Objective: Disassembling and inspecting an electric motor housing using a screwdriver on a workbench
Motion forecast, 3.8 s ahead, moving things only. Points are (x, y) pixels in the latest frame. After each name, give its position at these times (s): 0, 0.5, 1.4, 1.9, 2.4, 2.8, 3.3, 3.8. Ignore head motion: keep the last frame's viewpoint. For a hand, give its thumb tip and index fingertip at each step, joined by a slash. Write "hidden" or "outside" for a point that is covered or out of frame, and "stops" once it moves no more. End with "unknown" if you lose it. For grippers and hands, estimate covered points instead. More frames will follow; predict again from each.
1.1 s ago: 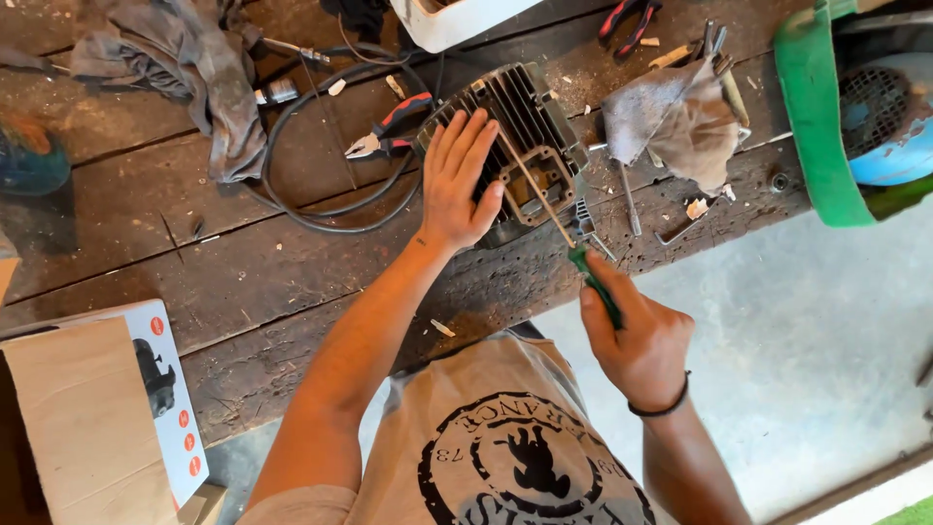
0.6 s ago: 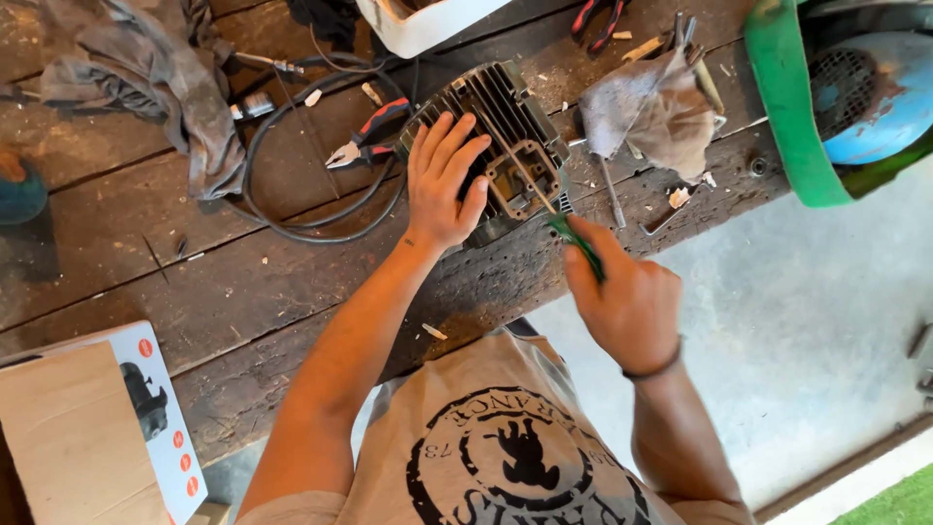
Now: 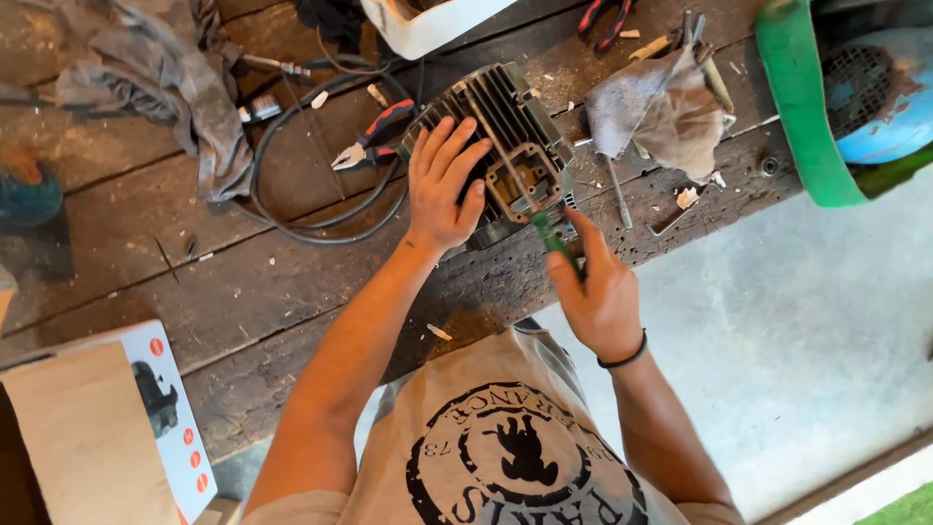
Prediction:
finned metal motor housing: (490, 150) (492, 150) (486, 153) (484, 157) (489, 158) (468, 172) (492, 164) (459, 190)
green-handled screwdriver: (528, 197) (535, 203) (533, 185) (636, 241) (627, 243) (632, 245) (673, 217) (609, 249)
left hand: (484, 182)/(492, 141) (482, 181)/(495, 141) (479, 183)/(494, 142) (457, 196)/(475, 157) (441, 200)/(463, 171) (395, 224)/(410, 195) (503, 217)/(482, 167) (437, 270)/(414, 221)
right hand: (557, 261)/(567, 215) (560, 257)/(556, 221) (558, 233)/(554, 204) (657, 285)/(655, 261) (660, 282)/(659, 265) (663, 278)/(664, 262) (646, 269)/(651, 233) (625, 285)/(612, 290)

